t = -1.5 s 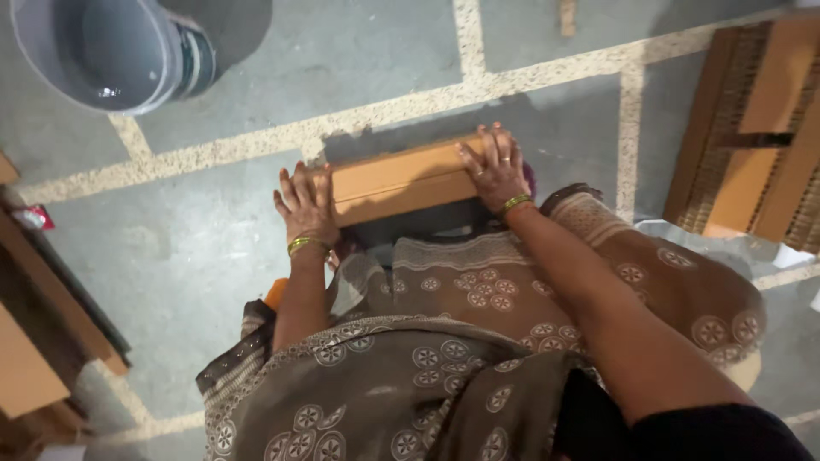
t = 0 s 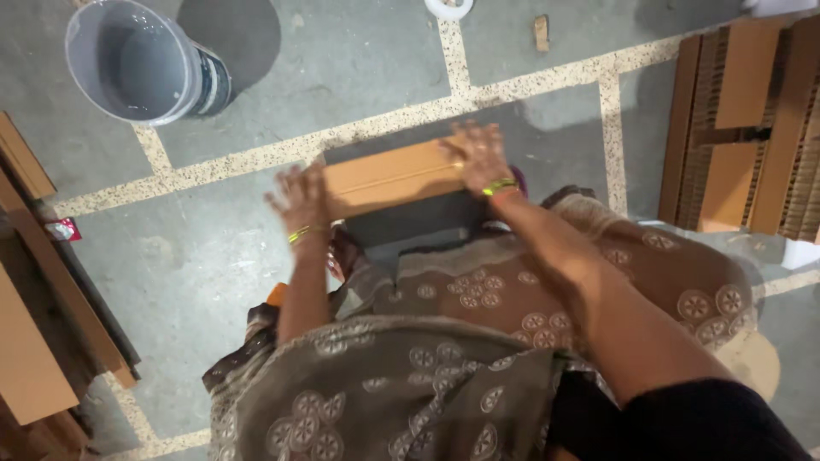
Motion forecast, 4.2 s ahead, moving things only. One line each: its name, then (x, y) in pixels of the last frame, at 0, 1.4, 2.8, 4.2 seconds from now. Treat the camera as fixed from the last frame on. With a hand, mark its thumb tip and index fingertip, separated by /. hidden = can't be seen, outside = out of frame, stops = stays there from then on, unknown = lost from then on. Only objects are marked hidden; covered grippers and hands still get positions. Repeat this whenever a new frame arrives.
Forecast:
left hand: (317, 219)/(313, 166) (405, 174)/(397, 143) (318, 203)/(304, 161) (354, 180)/(346, 138)
right hand: (463, 162)/(437, 139) (410, 166)/(405, 138) (480, 166)/(448, 132) (452, 158)/(437, 127)

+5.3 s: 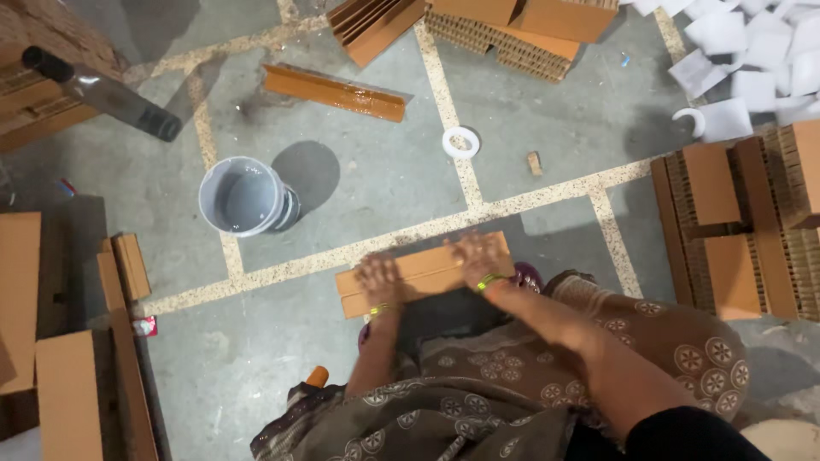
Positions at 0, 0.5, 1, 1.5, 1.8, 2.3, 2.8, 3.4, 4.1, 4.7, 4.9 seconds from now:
left hand: (393, 294)/(387, 258) (430, 283)/(418, 251) (406, 278)/(408, 246) (359, 301)/(351, 258) (359, 298)/(350, 255) (417, 282)/(404, 254) (424, 285)/(409, 253) (299, 275)/(270, 239) (342, 299)/(311, 257) (340, 304)/(308, 263) (327, 303)/(295, 263)
right hand: (452, 283)/(450, 242) (432, 277)/(426, 250) (443, 279)/(436, 247) (492, 265)/(474, 237) (489, 258)/(472, 233) (423, 282)/(415, 256) (418, 268)/(414, 241) (318, 442)/(285, 420) (348, 397)/(326, 380) (349, 409)/(332, 390) (394, 375)/(380, 350)

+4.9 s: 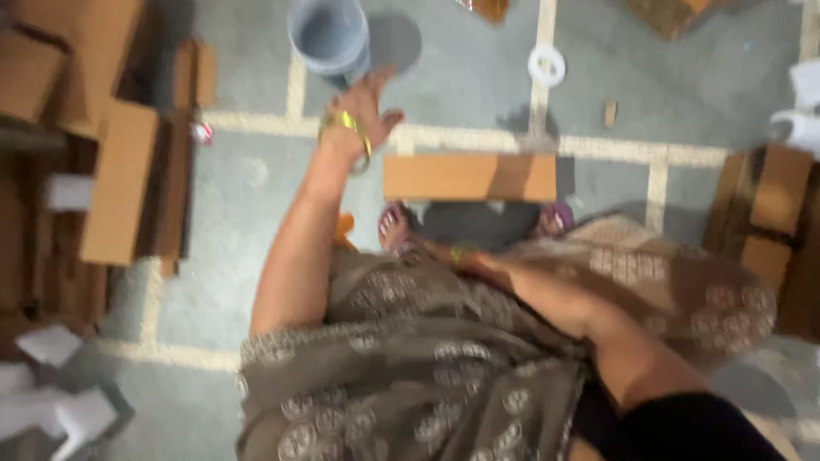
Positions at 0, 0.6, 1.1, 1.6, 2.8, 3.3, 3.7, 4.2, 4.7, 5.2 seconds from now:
left hand: (399, 118)/(387, 71) (375, 152)/(360, 110) (378, 156)/(368, 119) (383, 170)/(373, 154) (449, 162)/(439, 154) (469, 176)/(463, 169) (446, 164)/(437, 157) (397, 157)/(393, 156) (422, 154)/(411, 148) (466, 169)/(459, 166)
right hand: (411, 247)/(406, 225) (398, 264)/(392, 240) (403, 276)/(392, 253) (469, 170)/(479, 145) (485, 170)/(486, 148) (469, 172)/(470, 158) (490, 163)/(492, 146) (529, 153)/(535, 161) (510, 159)/(515, 159) (465, 161)/(469, 156)

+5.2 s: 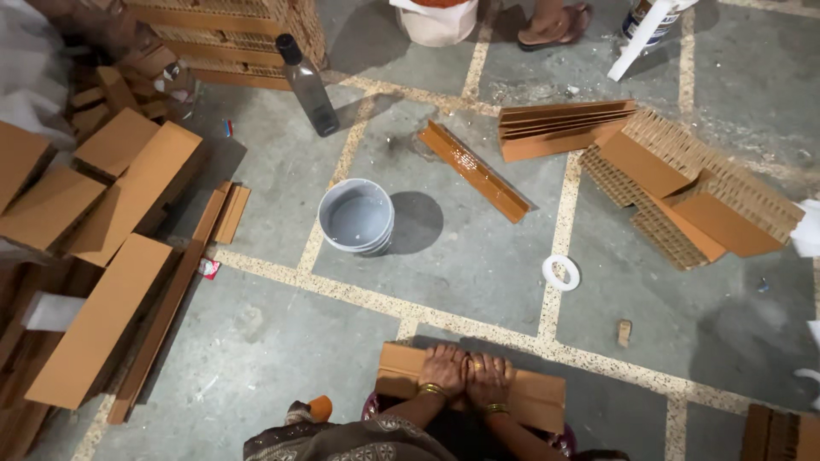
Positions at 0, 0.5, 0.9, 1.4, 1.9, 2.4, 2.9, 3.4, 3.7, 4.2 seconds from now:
left hand: (467, 364)/(460, 354) (416, 347)/(405, 343) (385, 331)/(383, 328) (467, 378)/(461, 347) (431, 347)/(425, 338) (384, 345)/(369, 325) (375, 348)/(379, 347) (404, 345)/(396, 323) (468, 367)/(465, 350) (450, 354)/(442, 339)
right hand: (467, 360)/(472, 353) (521, 369)/(527, 347) (540, 364)/(545, 358) (483, 384)/(487, 357) (479, 381)/(481, 356) (540, 379)/(549, 361) (560, 368)/(565, 385) (515, 375)/(518, 356) (470, 370)/(473, 350) (479, 369)/(484, 343)

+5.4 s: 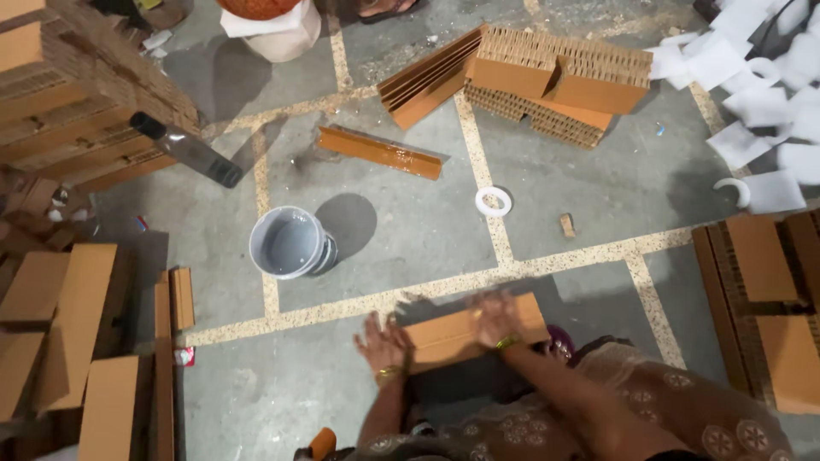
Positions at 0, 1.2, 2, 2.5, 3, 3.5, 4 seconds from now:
left hand: (399, 330)/(388, 314) (371, 339)/(362, 331) (428, 332)/(418, 319) (442, 326)/(433, 314) (363, 341)/(358, 337) (364, 336)/(366, 339) (436, 327)/(428, 318)
right hand: (474, 315)/(472, 298) (521, 293)/(528, 284) (454, 324)/(451, 307) (444, 327)/(442, 310) (516, 292)/(523, 282) (520, 286)/(526, 283) (446, 321)/(443, 306)

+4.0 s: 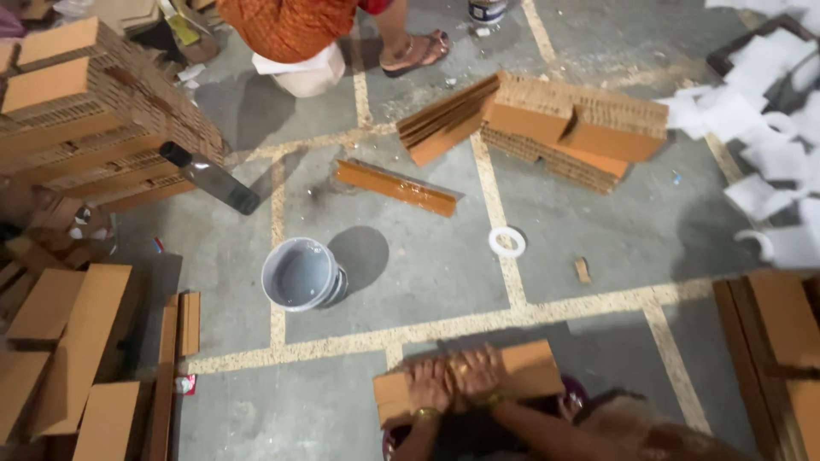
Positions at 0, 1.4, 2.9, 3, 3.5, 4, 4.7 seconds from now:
left hand: (446, 369)/(438, 359) (374, 373)/(375, 368) (367, 371)/(357, 370) (371, 373)/(374, 376) (370, 371)/(367, 369) (457, 363)/(448, 345) (394, 366)/(378, 358)
right hand: (456, 365)/(455, 349) (525, 333)/(527, 317) (535, 333)/(543, 321) (537, 332)/(544, 325) (535, 331)/(543, 323) (455, 367)/(452, 348) (503, 353)/(509, 339)

